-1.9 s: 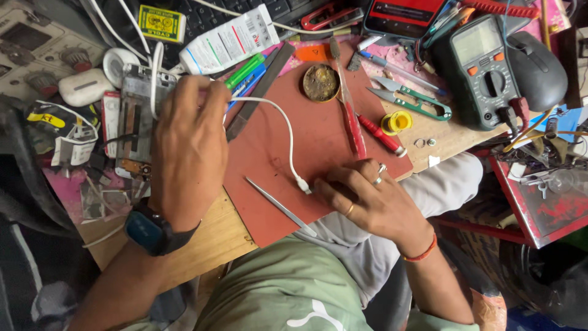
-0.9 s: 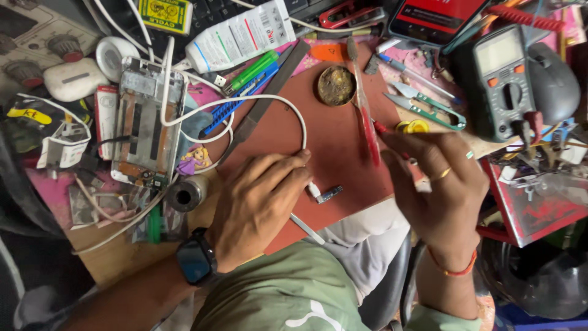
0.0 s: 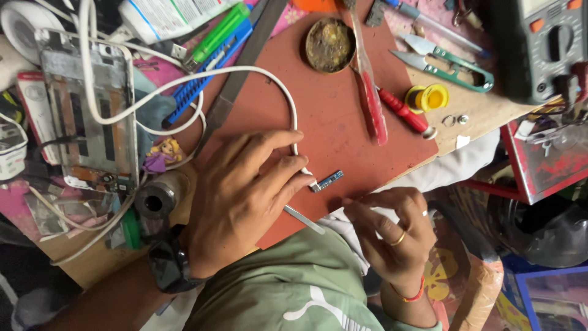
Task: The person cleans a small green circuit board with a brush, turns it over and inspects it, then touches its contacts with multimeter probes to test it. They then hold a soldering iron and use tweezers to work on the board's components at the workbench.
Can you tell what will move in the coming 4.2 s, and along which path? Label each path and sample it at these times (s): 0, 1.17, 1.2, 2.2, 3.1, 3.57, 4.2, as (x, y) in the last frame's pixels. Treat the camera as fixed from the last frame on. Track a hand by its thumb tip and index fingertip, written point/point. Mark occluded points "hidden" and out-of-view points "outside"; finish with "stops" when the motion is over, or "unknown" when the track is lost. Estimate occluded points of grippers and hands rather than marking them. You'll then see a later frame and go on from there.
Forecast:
white USB charging cable: (219, 71) (243, 72) (243, 72) (241, 69) (238, 68) stops
left hand: (305, 182)/(298, 162) (303, 185)/(320, 182) (302, 184)/(318, 182) (296, 176)/(311, 171) (296, 172)/(310, 170) (301, 174)/(311, 168) (300, 176)/(309, 170)
right hand: (349, 208)/(354, 200) outside outside (522, 79)/(561, 4) (555, 58)/(559, 41) outside outside

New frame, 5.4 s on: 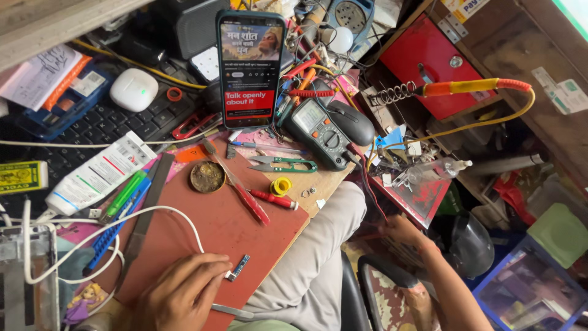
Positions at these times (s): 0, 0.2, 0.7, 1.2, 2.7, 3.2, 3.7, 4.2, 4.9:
white USB charging cable: (140, 211) (142, 212) (136, 216) (134, 220) (123, 223) (126, 221) (129, 218) stops
small circuit board: (240, 267) (240, 267) (246, 260) (247, 262) (242, 268) (243, 267) (248, 255) stops
metal tweezers: (228, 310) (228, 310) (228, 310) (228, 310) (241, 320) (256, 229) stops
black multimeter probe: hidden hidden hidden (347, 275) (228, 240) (210, 244) (209, 272) (209, 275) (212, 279)
red multimeter probe: hidden hidden (440, 236) (378, 249) hidden hidden (348, 303) (342, 313) (316, 291)
left hand: (218, 272)/(222, 263) (219, 272)/(226, 260) (232, 280)/(239, 268) (245, 279)/(239, 270) (238, 270)/(229, 265) (231, 264)/(219, 261) (239, 267)/(224, 260) (244, 269)/(227, 261) (240, 268)/(237, 251)
right hand: (367, 226)/(369, 225) (387, 252)/(393, 250) (443, 253)/(445, 236) (366, 263)/(375, 218) outside/(271, 328) (297, 250)/(299, 233) (418, 309)/(355, 289) (405, 313)/(342, 303) (302, 299)/(316, 288)

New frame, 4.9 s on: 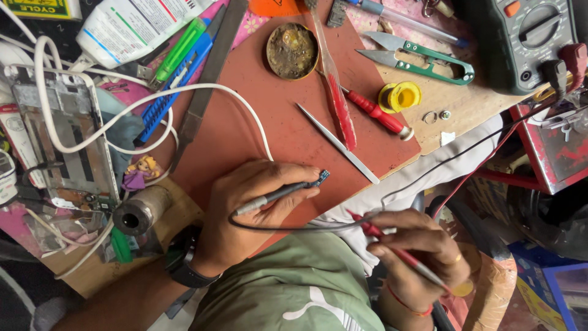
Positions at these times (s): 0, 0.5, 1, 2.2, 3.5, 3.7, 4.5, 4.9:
red multimeter probe: (395, 248) (375, 221) (375, 219) (378, 223) (407, 240) (561, 243) (524, 112) (405, 217)
right hand: (374, 250)/(396, 243) (346, 208)/(361, 190) (346, 204)/(359, 188) (342, 207)/(351, 185) (370, 219)/(373, 205) (526, 173)/(526, 146) (509, 72)/(500, 64) (372, 187)/(380, 184)

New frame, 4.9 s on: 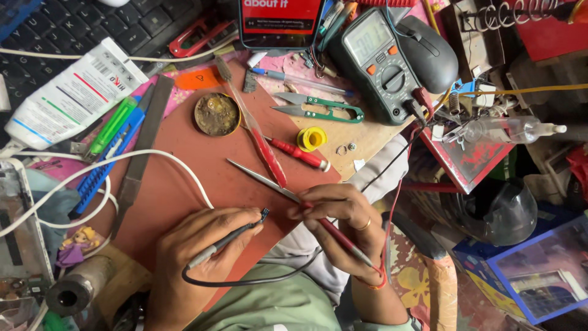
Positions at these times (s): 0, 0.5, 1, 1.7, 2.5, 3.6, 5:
small circuit board: (265, 213) (266, 212) (264, 212) (263, 214) (262, 216) (257, 222) (257, 222)
black multimeter probe: (224, 241) (227, 246) (224, 246) (221, 249) (210, 240) (214, 286) (208, 290)
red multimeter probe: (338, 235) (317, 243) (308, 241) (310, 245) (300, 264) (299, 258) (304, 265)
left hand: (253, 229)/(251, 213) (252, 231)/(252, 215) (252, 230)/(251, 214) (252, 232)/(252, 215) (253, 237)/(244, 219) (247, 263)/(236, 248) (229, 264)/(237, 243)
right hand: (307, 215)/(312, 211) (285, 234)/(302, 221) (273, 232)/(294, 220) (273, 231)/(285, 219) (262, 254)/(282, 239) (262, 259)/(277, 240) (262, 256)/(269, 241)

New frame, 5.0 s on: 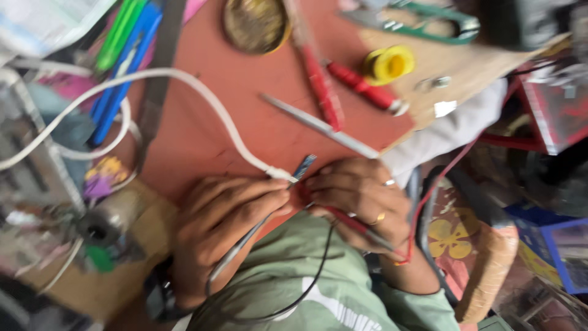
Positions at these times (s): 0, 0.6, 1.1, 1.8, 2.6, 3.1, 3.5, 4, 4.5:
red multimeter probe: (354, 225) (346, 221) (351, 219) (350, 219) (490, 49) (409, 232) (350, 230) (349, 233) (351, 236)
left hand: (268, 212)/(277, 191) (277, 203)/(279, 192) (269, 214)/(279, 194) (271, 214)/(279, 192) (275, 207)/(275, 193) (269, 210)/(278, 192) (276, 212)/(278, 193) (273, 214)/(277, 191) (275, 207)/(278, 192)
right hand: (304, 207)/(315, 192) (306, 210)/(317, 196) (308, 205)/(318, 189) (305, 206)/(319, 190) (478, 17)/outside (415, 245)/(396, 179) (323, 206)/(328, 194) (311, 203)/(313, 191) (313, 209)/(313, 196)

